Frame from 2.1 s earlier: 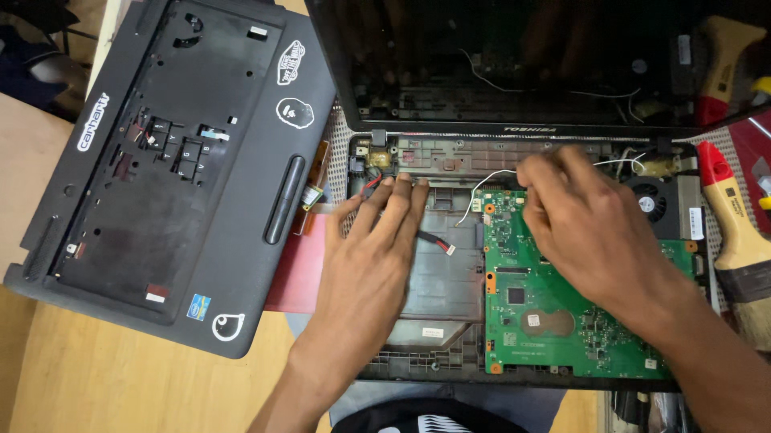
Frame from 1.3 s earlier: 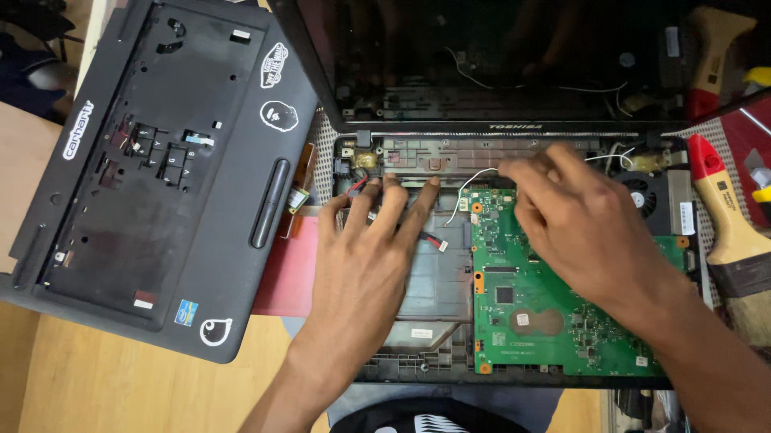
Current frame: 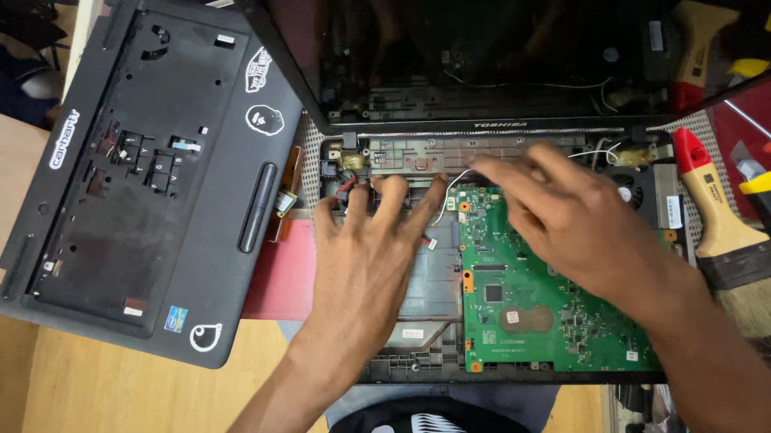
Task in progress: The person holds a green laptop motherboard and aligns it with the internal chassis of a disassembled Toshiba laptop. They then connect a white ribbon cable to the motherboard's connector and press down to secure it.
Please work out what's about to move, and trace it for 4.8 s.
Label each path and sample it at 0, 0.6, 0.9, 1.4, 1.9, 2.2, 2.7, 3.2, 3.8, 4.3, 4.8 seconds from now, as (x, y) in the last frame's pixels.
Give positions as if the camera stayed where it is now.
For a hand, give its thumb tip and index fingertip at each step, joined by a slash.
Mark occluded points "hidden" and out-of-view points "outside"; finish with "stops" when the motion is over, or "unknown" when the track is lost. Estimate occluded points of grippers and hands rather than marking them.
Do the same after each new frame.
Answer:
thin white wire: (466, 172) (472, 213) (494, 230) (489, 236) (496, 231) (506, 238) (477, 178) (507, 197) (489, 172) stops
left hand: (396, 240)/(440, 180) (397, 239)/(438, 181) (390, 241)/(436, 182) (386, 242)/(438, 182) (388, 242)/(435, 183) (388, 237)/(436, 182) (393, 239)/(444, 181) (390, 238)/(445, 180) (393, 234)/(443, 179) (391, 241)/(458, 175) (399, 232)/(460, 174)
right hand: (512, 208)/(473, 170) (475, 220)/(486, 196) (480, 192)/(473, 170) (481, 171)/(489, 183) (479, 188)/(475, 181) (482, 188)/(477, 173) (517, 184)/(482, 170) (514, 186)/(493, 184) (520, 177)/(502, 173) (504, 188)/(499, 181) (501, 192)/(499, 183)

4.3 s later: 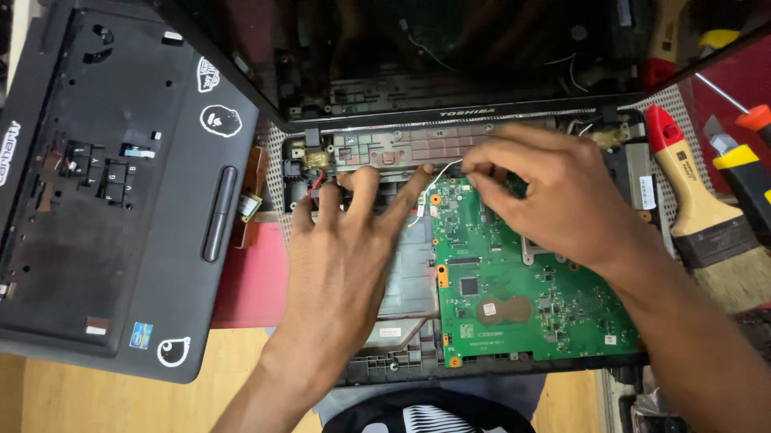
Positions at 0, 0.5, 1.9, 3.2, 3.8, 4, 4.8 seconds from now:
thin white wire: (453, 164) (451, 164) (449, 167) (440, 174) (445, 165) stops
left hand: (360, 239)/(422, 167) (367, 230)/(424, 167) (364, 234)/(425, 177) (355, 231)/(432, 166) (401, 193)/(416, 181) (394, 178)/(414, 170) (400, 156)/(418, 163)
right hand: (471, 178)/(464, 171) (469, 183)/(465, 173) (474, 179)/(454, 174) (484, 194)/(448, 171) (479, 181)/(454, 176) (479, 177)/(454, 174) (481, 183)/(464, 172)

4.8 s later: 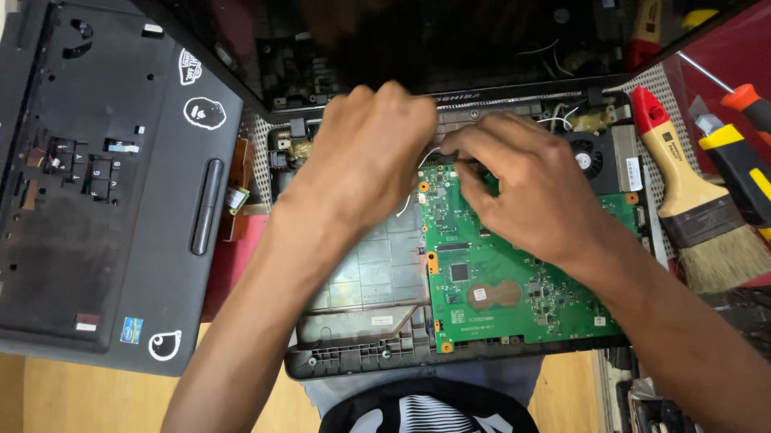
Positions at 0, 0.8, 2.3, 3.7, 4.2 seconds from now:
thin white wire: (432, 150) (435, 148) (469, 172) (441, 151) (444, 147)
left hand: (385, 142)/(404, 149) (408, 140)/(405, 129) (440, 136)/(452, 155) (372, 178)/(400, 169) (396, 179)/(406, 177)
right hand: (467, 167)/(449, 156) (468, 165)/(451, 157) (482, 166)/(475, 162) (481, 173)/(449, 159) (478, 169)/(469, 152)

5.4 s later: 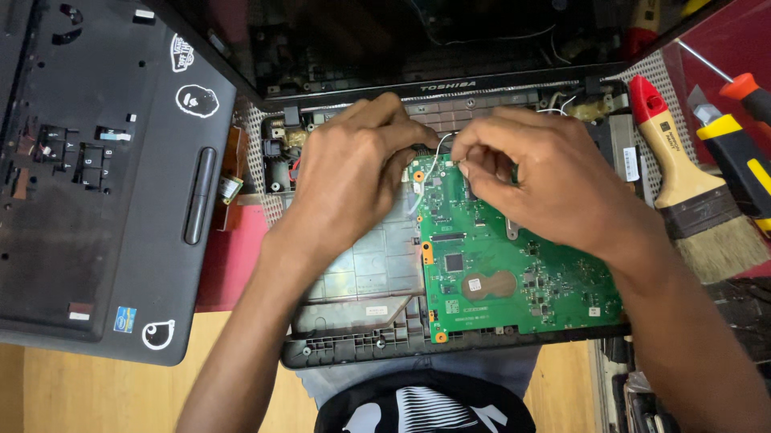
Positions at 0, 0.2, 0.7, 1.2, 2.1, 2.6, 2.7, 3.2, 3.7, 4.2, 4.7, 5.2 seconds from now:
thin white wire: (446, 137) (445, 139) (449, 142) (449, 144) (450, 135) (448, 135) (449, 134) (447, 135) (448, 130) (448, 114) (425, 116) (434, 131)
left hand: (404, 158)/(434, 149) (396, 162)/(438, 147) (392, 165)/(443, 148) (386, 166)/(440, 148) (402, 157)/(440, 150) (398, 158)/(421, 154) (400, 161)/(420, 159) (410, 156)/(420, 153) (405, 155)/(419, 145) (414, 136)/(417, 143) (407, 146)/(413, 145) (408, 145)/(417, 144)
right hand: (469, 174)/(463, 173) (468, 178)/(463, 166) (465, 166)/(463, 163) (460, 173)/(458, 168) (470, 159)/(472, 159) (478, 154)/(476, 154) (478, 151)/(476, 150) (479, 145)/(480, 151) (487, 145)/(479, 149) (457, 175)/(506, 201) (450, 179)/(492, 206) (463, 155)/(438, 146)

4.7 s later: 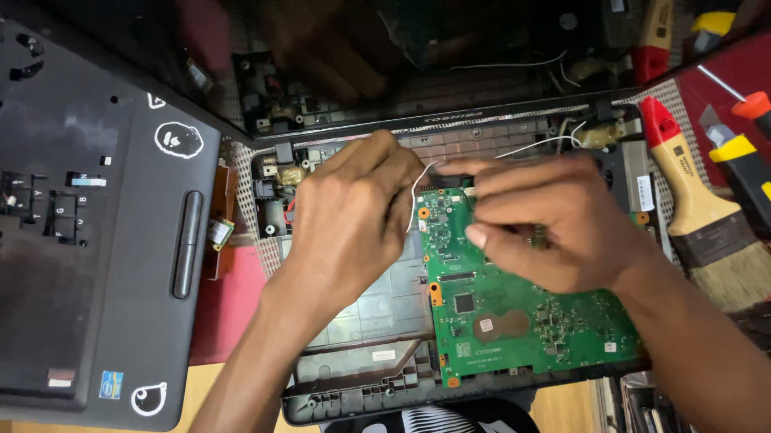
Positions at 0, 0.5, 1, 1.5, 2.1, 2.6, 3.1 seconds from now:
thin white wire: (436, 164) (443, 171) (440, 171) (443, 171) (446, 171) (446, 175) (453, 171)
left hand: (414, 188)/(420, 187) (416, 188)/(424, 186) (405, 192)/(416, 192) (416, 191)/(420, 188) (417, 186)/(417, 186) (409, 173)/(406, 179) (411, 180)/(436, 182)
right hand: (467, 236)/(512, 261) (475, 197)/(448, 188) (484, 193)/(468, 185) (456, 193)/(467, 186) (463, 182)/(474, 186) (468, 191)/(468, 186) (483, 187)/(473, 188)

